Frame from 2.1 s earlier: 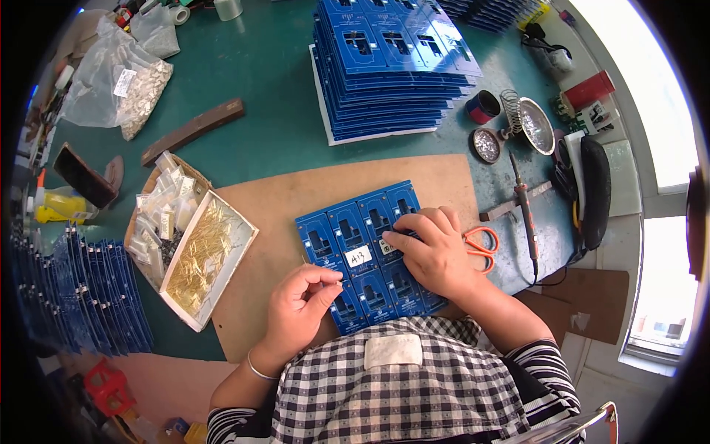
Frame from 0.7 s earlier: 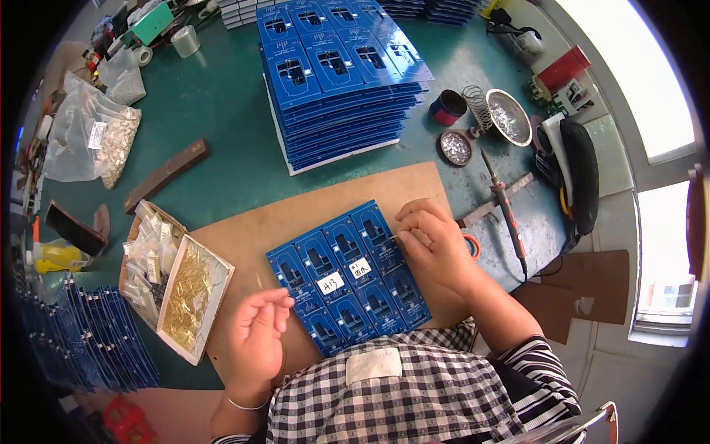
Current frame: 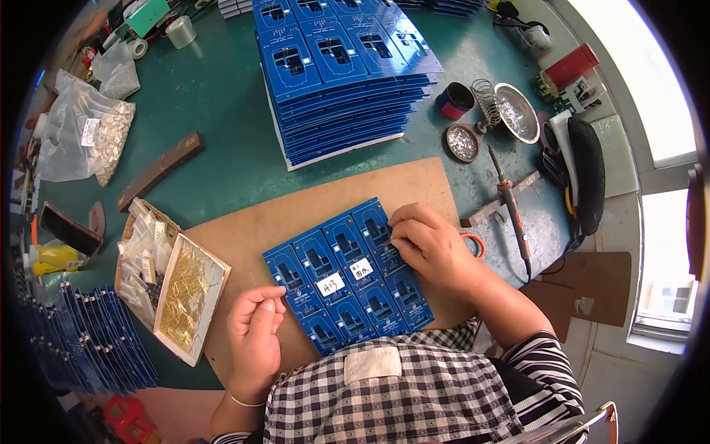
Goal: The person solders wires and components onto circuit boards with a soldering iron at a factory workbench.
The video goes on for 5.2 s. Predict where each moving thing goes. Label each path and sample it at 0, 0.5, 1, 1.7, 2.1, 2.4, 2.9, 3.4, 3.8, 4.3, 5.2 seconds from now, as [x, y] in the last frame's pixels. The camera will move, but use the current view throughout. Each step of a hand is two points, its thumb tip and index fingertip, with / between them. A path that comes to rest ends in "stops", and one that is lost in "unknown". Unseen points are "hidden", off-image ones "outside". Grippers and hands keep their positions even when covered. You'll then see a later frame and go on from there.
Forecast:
small bunch of gold pins: hidden hidden hidden hidden hidden hidden [178, 296] [312, 335] [323, 329] [301, 327] [314, 339]
left hand: [268, 302]/[278, 289] [274, 301]/[284, 289] [252, 310]/[259, 293] [176, 310]/[172, 305] [178, 296]/[177, 296] [177, 293]/[178, 292] [176, 299]/[173, 292] [305, 341]/[306, 326] [315, 336]/[317, 324] [295, 333]/[298, 325] [307, 344]/[309, 334]
right hand: [397, 244]/[398, 239] [394, 252]/[391, 243] [402, 267]/[385, 248] [414, 264]/[401, 241] [421, 277]/[410, 263] [418, 281]/[406, 269] [388, 303]/[372, 293] [329, 337]/[320, 331] [337, 326]/[338, 321] [332, 304]/[329, 302] [343, 318]/[339, 315]

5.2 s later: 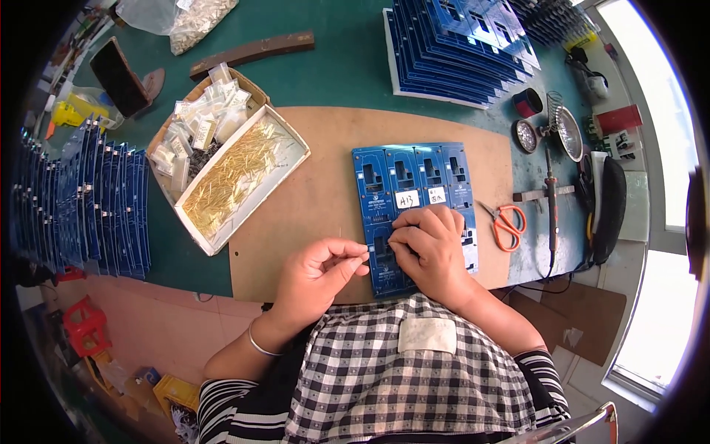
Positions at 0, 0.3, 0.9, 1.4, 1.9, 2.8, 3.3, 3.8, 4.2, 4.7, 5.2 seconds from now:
small bunch of gold pins: [365, 256] [365, 260] [373, 267] [376, 265] [367, 258] [368, 260] [368, 261] [374, 265] [355, 247] [345, 235] [347, 238]
left hand: [356, 261]/[361, 251] [356, 264]/[362, 253] [367, 272]/[373, 255] [373, 270]/[379, 251] [358, 266]/[363, 250] unknown
right hand: [397, 246]/[397, 240] [398, 242]/[399, 239] [402, 260]/[393, 240] [386, 268]/[385, 262] [404, 245]/[404, 241] [392, 254]/[379, 228] [403, 260]/[392, 244] [385, 270]/[383, 259] [424, 237]/[427, 232] [422, 239]/[424, 233] [422, 231]/[422, 220]

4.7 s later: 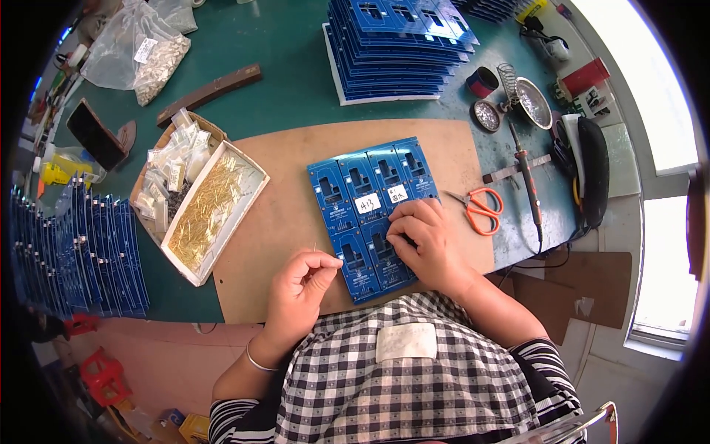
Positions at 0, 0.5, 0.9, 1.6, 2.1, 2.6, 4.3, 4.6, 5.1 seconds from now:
right hand: [394, 240]/[394, 234] [391, 232]/[388, 222] [381, 236]/[383, 228] [387, 229]/[382, 219] [391, 232]/[388, 225] [400, 242]/[399, 236] [404, 258]/[392, 236] [402, 265]/[386, 245] [401, 262]/[390, 238]

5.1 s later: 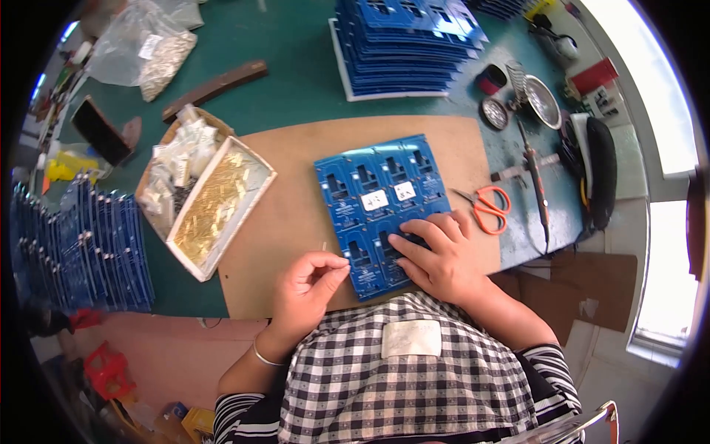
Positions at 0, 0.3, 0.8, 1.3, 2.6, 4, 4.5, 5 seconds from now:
left hand: [343, 272]/[342, 264] [368, 258]/[371, 253] [386, 237]/[402, 224] [385, 227]/[408, 197] [346, 248]/[362, 233] [205, 202]/[207, 191] [200, 203]/[201, 198] [196, 205]/[195, 189]
right hand: [410, 259]/[401, 234] [404, 261]/[395, 244] [420, 227]/[422, 227] [413, 225]/[415, 224] [495, 174]/[494, 179] [428, 237]/[428, 230] [425, 238]/[424, 231] [431, 242]/[428, 228]

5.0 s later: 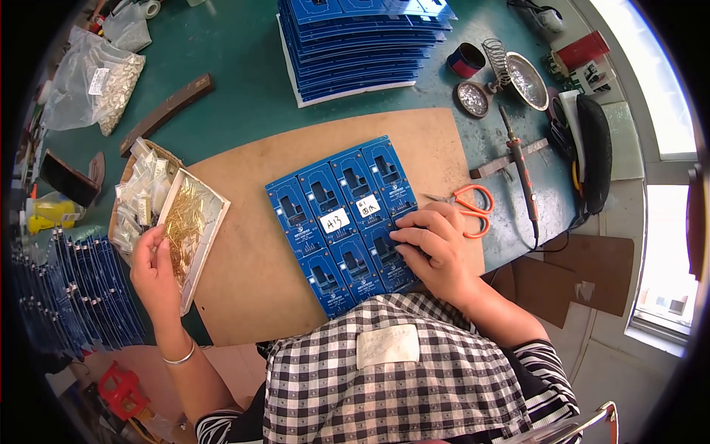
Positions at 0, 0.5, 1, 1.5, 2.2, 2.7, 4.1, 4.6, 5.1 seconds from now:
small bunch of gold pins: [165, 231] [327, 272] [351, 270] [304, 247] [319, 239] [345, 241] hidden hidden hidden
left hand: [161, 244]/[157, 228] [322, 282]/[327, 267] [347, 282]/[351, 253] [325, 277]/[327, 268] [335, 276]/[339, 260] [354, 272]/[355, 265] [161, 267]/[169, 246] [163, 269]/[167, 251] [173, 262]/[170, 254]
right hand: [402, 250]/[395, 238] [387, 260]/[373, 245] [359, 274]/[360, 268] [396, 243]/[397, 239] [402, 250]/[397, 239] [365, 280]/[370, 272] [423, 233]/[426, 229] [418, 233]/[420, 225] [436, 226]/[430, 218]

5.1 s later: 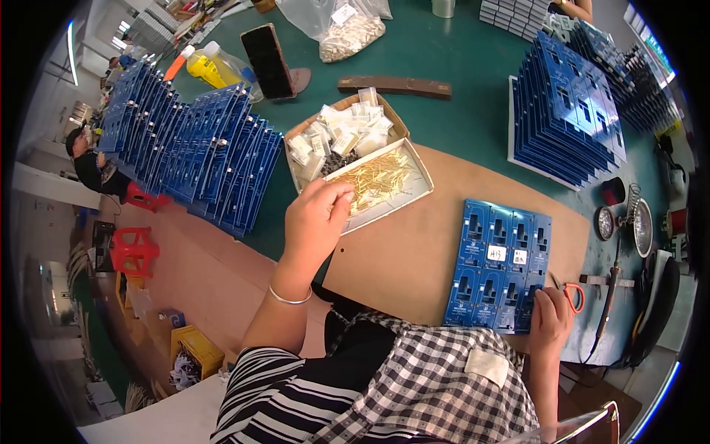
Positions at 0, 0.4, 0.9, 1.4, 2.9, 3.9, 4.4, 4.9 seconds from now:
small bunch of gold pins: hidden hidden hidden [332, 177] [421, 255] [439, 270] [435, 269] [456, 294]
left hand: [348, 196]/[349, 188] [350, 181]/[353, 169] [335, 177]/[330, 174] [329, 175]/[328, 173] [432, 290]/[431, 285] [440, 299]/[446, 296] [438, 302]/[445, 297] [446, 323]/[453, 320]
right hand: [540, 302]/[541, 292] [531, 308]/[543, 287] [534, 327]/[541, 318] [511, 328]/[516, 318] [468, 303]/[470, 298] [469, 311]/[467, 301] [466, 312]/[465, 299] [454, 333]/[452, 324]

